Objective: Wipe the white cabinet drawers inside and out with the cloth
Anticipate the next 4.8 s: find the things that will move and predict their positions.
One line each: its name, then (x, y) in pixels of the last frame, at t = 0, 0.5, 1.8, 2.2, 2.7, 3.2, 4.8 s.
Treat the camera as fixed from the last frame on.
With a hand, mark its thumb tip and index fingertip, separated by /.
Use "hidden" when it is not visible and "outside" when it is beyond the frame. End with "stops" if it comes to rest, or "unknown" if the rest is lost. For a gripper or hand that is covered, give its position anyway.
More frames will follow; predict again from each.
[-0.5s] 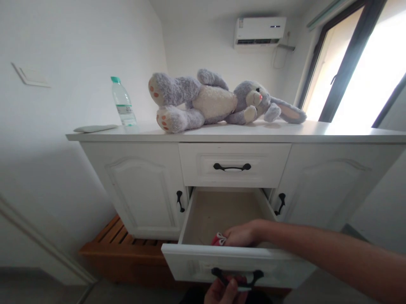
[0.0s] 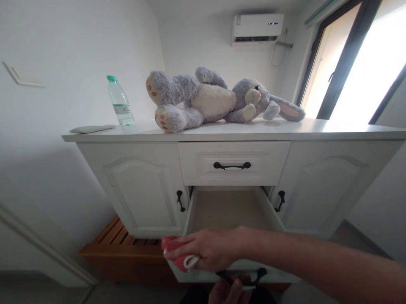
red and white cloth: (178, 253) (282, 235) (217, 222) (280, 209) (257, 198) (195, 193) hidden
white drawer with black handle: hidden hidden (233, 224) (230, 208) (230, 203) (230, 199) (230, 199)
right hand: (188, 268)/(165, 259) (283, 237)/(269, 240) (221, 250)/(214, 236) (289, 223)/(281, 213) (256, 217)/(252, 199) (198, 201)/(190, 197) unknown

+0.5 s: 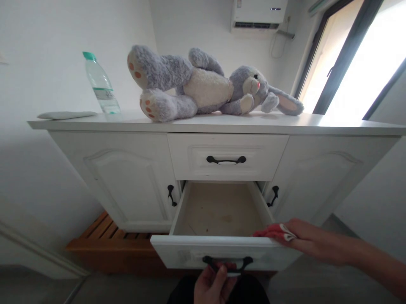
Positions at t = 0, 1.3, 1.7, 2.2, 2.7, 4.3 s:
red and white cloth: (275, 233) (208, 218) (273, 205) (251, 195) (187, 188) hidden
white drawer with black handle: hidden (225, 220) (223, 203) (223, 199) (223, 194) (223, 194)
right hand: (276, 236)/(262, 237) (212, 247)/(204, 233) (282, 219)/(274, 208) (249, 214)/(246, 195) (190, 196)/(181, 192) unknown

